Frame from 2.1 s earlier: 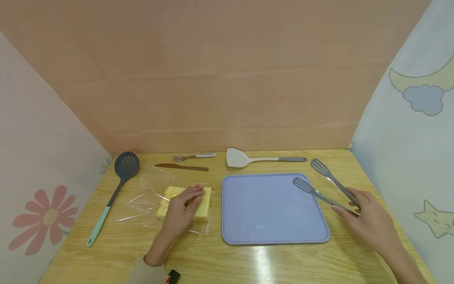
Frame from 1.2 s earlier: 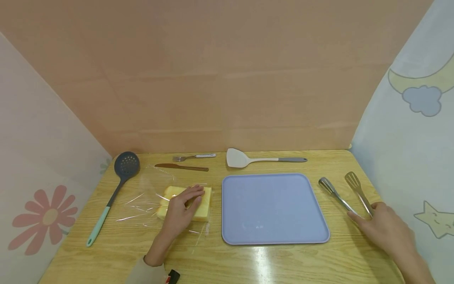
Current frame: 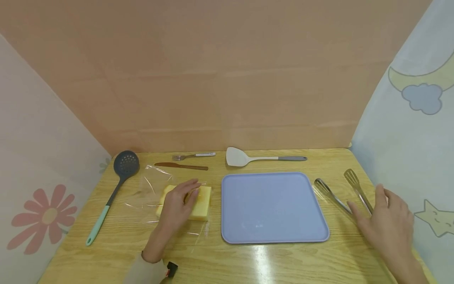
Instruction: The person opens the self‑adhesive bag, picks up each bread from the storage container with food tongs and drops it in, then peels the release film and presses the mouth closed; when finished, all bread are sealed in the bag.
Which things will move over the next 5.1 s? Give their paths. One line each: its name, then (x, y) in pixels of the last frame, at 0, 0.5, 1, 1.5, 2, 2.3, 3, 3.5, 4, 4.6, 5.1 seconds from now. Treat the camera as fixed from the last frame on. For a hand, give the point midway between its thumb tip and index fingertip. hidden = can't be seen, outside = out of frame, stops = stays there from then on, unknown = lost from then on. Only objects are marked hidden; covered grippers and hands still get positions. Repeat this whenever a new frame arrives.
clear plastic bag of bread: (180, 202) (183, 203) (184, 202) (189, 198) (190, 198) (190, 195) (188, 193) (189, 195) (191, 195) (194, 196) (189, 189)
left hand: (201, 190) (202, 180) (201, 188) (192, 180) (186, 176) (179, 174) (171, 176) (170, 178) (172, 179) (179, 183) (167, 172)
right hand: (372, 195) (355, 195) (344, 199) (323, 199) (287, 208) (257, 219) (221, 220) (207, 204) (208, 199) (212, 195) (212, 192)

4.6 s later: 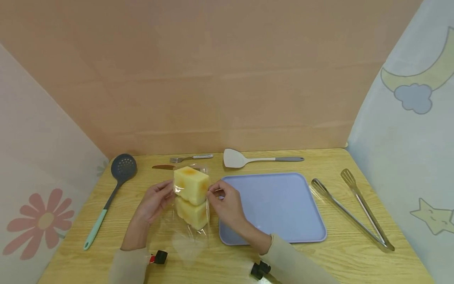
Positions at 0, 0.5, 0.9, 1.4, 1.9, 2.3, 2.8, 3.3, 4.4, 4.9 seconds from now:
clear plastic bag of bread: (192, 198) (186, 190) (181, 190) (180, 191) (179, 194) (181, 195) (181, 195) (182, 201) (185, 207) (186, 206)
left hand: (176, 185) (164, 174) (156, 171) (152, 170) (146, 171) (147, 171) (142, 172) (141, 176) (153, 178) (155, 172)
right hand: (209, 196) (210, 193) (207, 195) (205, 196) (207, 194) (208, 194) (217, 188) (214, 187) (215, 174) (219, 172)

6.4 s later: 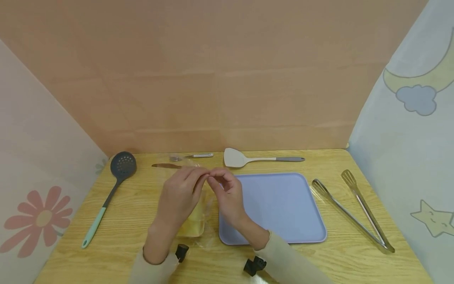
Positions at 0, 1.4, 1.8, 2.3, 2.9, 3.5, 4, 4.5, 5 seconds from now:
left hand: (209, 175) (194, 173) (205, 178) (204, 181) (199, 178) (192, 170) (177, 160) (162, 157) (171, 164)

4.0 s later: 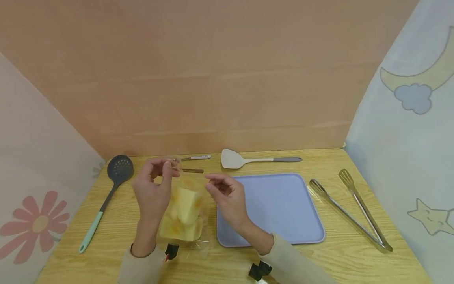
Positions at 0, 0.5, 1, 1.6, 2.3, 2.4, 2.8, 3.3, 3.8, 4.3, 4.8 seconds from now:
thin release film strip: hidden hidden (175, 168) (164, 169) (126, 164) (119, 162) (92, 148) (128, 177) (132, 194) hidden hidden
left hand: (172, 163) (157, 161) (166, 168) (151, 169) (89, 160) (79, 158) (75, 167) (119, 188) (123, 201) (109, 195) (109, 200)

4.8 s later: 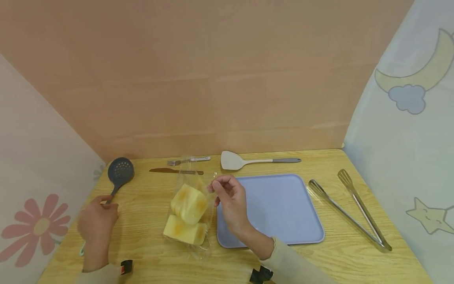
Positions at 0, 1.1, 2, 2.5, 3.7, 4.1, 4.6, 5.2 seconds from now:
left hand: (110, 203) (108, 186) (165, 175) (183, 172) (155, 182) (157, 185) (152, 189) (154, 194)
right hand: (215, 184) (215, 185) (214, 186) (214, 186) (223, 179) stops

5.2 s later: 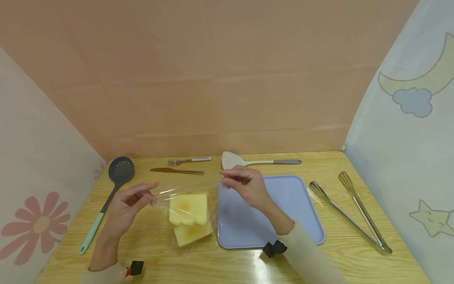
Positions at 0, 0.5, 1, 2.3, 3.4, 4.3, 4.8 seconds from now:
left hand: (155, 193) (155, 202) (155, 200) (161, 193) (160, 190) (163, 180) (165, 183)
right hand: (225, 179) (228, 186) (229, 188) (229, 187) (224, 184) (222, 179) (222, 184)

